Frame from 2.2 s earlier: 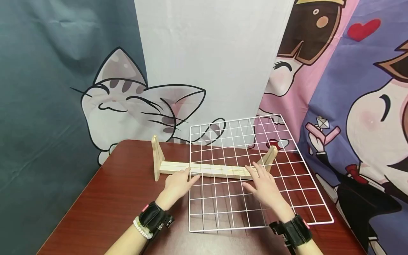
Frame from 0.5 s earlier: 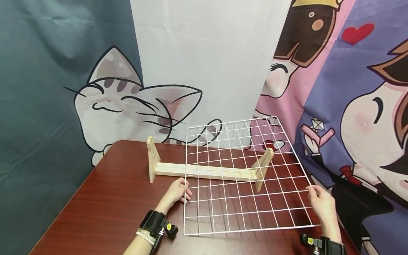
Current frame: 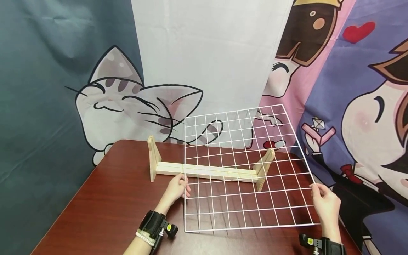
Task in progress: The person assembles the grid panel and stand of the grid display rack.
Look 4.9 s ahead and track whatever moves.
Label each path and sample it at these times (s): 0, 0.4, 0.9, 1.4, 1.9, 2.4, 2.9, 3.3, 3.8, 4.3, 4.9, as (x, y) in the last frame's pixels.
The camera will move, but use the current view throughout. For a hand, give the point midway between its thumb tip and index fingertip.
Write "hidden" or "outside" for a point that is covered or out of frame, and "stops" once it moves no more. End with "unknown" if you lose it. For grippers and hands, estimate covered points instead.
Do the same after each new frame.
white wire grid panel: (243, 163) (244, 159) (243, 152) (237, 142) (233, 140) (232, 139) (229, 131) (230, 124) (230, 122) (228, 114) (228, 109)
left hand: (187, 183) (185, 179) (180, 169) (171, 162) (163, 156) (161, 152) (157, 144) (156, 139) (156, 139) (154, 135) (154, 131)
right hand: (315, 186) (314, 186) (312, 181) (306, 173) (295, 174) (296, 171) (296, 165) (299, 158) (299, 154) (299, 149) (298, 145)

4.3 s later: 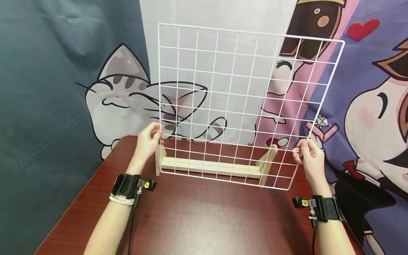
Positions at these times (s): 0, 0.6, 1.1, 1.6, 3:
white wire grid panel: (232, 110) (232, 105) (230, 102) (230, 100) (230, 88)
left hand: (161, 130) (161, 126) (158, 124) (157, 121) (155, 106)
right hand: (302, 145) (300, 140) (297, 135) (298, 130) (301, 118)

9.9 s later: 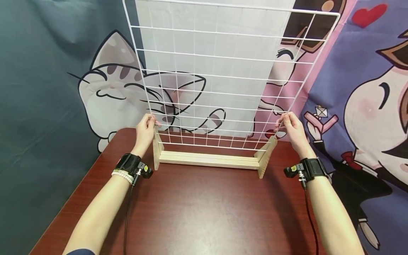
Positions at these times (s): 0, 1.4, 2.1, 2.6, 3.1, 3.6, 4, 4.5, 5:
white wire grid panel: (221, 85) (223, 92) (221, 94) (220, 96) stops
right hand: (283, 118) (276, 127) stops

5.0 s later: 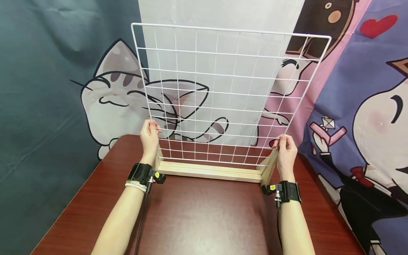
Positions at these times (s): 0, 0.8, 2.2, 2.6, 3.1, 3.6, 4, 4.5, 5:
white wire grid panel: (221, 104) (221, 107) (221, 110) (220, 114) stops

